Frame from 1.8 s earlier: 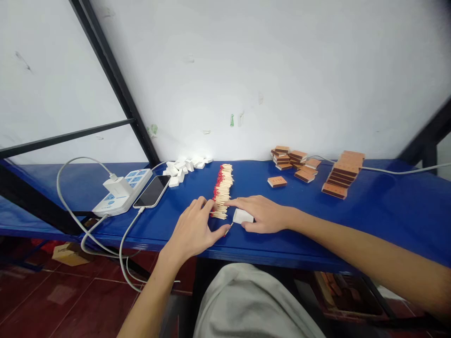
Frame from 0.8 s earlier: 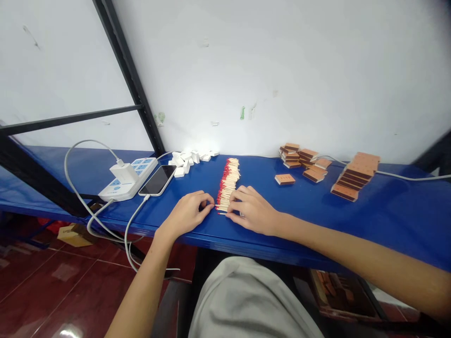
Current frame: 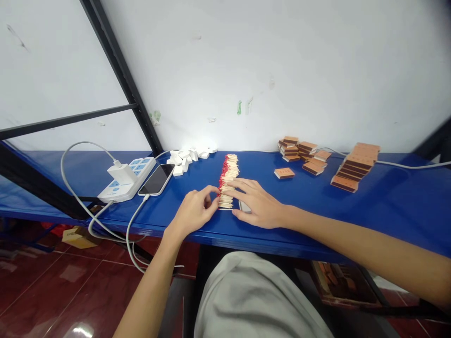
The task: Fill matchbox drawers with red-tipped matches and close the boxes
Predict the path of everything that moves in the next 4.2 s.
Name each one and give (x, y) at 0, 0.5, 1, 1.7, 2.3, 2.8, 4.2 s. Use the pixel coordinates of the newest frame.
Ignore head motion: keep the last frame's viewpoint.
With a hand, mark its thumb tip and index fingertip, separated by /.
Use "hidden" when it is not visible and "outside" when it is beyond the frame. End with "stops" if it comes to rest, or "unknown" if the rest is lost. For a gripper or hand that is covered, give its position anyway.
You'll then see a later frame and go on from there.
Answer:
left hand: (218, 199)/(220, 195) (226, 208)/(225, 188) (226, 207)/(226, 190) (223, 204)/(225, 197) (222, 205)/(221, 205) (223, 208)/(222, 207) (223, 206)/(223, 200)
right hand: (234, 212)/(223, 195) (233, 214)/(222, 197) (234, 208)/(224, 194) (234, 212)/(225, 204) (236, 208)/(228, 205) stops

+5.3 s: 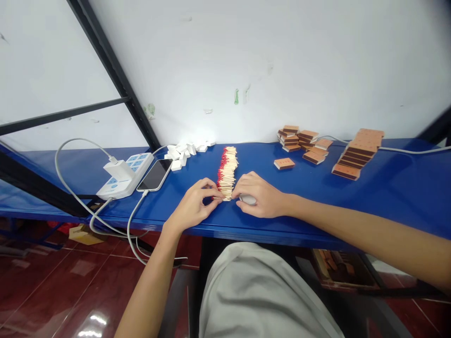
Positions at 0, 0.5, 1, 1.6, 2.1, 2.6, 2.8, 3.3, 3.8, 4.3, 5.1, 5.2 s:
left hand: (222, 198)/(226, 201) (222, 199)/(227, 201) (219, 197)/(223, 197) (216, 191)/(220, 192) (212, 195)/(220, 191) (209, 192)/(216, 195) (210, 194)/(216, 196) (213, 190)/(213, 194) (212, 190)/(213, 197) (214, 193)/(214, 198) (216, 204)/(211, 204) (218, 204)/(212, 204)
right hand: (238, 203)/(235, 203) (239, 206)/(232, 205) (240, 205)/(228, 203) (237, 205)/(231, 204) (246, 208)/(227, 197) (244, 207)/(227, 199) (244, 207)/(224, 197) (243, 207)/(224, 198) (242, 207)/(223, 196) (242, 207)/(223, 196) (240, 210)/(227, 208) (240, 210)/(227, 209)

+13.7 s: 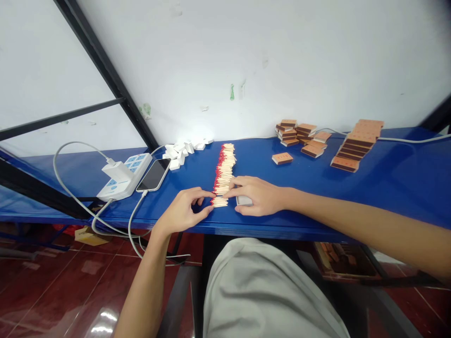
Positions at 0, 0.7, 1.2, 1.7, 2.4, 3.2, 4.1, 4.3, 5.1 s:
small bunch of red-tipped matches: (220, 202) (220, 203) (220, 203) (221, 202) (222, 203) (221, 205) (223, 206) (223, 205) (247, 197)
left hand: (212, 206)/(216, 199) (213, 207)/(216, 201) (213, 207)/(215, 201) (212, 205)/(215, 203) (216, 206)/(217, 206) (218, 208)/(215, 212) (218, 211)/(217, 217) (218, 210)/(217, 216) (248, 203)/(244, 202)
right hand: (236, 209)/(223, 201) (235, 209)/(224, 200) (236, 208)/(223, 200) (235, 209)/(222, 199) (227, 206)/(224, 206) (224, 207)/(227, 208) (225, 208)/(228, 206) (225, 207)/(228, 206) (251, 200)/(253, 204)

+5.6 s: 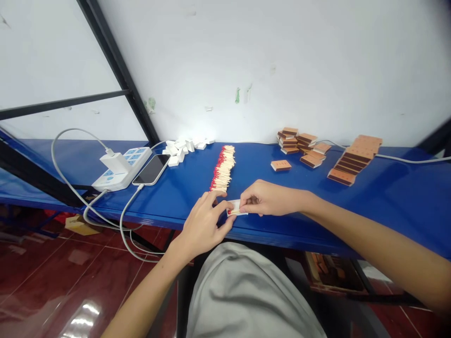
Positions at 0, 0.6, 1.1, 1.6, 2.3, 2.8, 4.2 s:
left hand: (232, 215)/(233, 211) (232, 217)/(231, 217) (231, 217)/(231, 214) (199, 192)/(196, 208) (208, 198)/(203, 214) (212, 200)/(211, 200) (213, 202)/(216, 196)
right hand: (241, 212)/(245, 217) (237, 215)/(241, 218) (240, 202)/(238, 201) (239, 215)/(234, 209) (236, 211)/(220, 196) (239, 211)/(224, 197) (239, 213)/(222, 201)

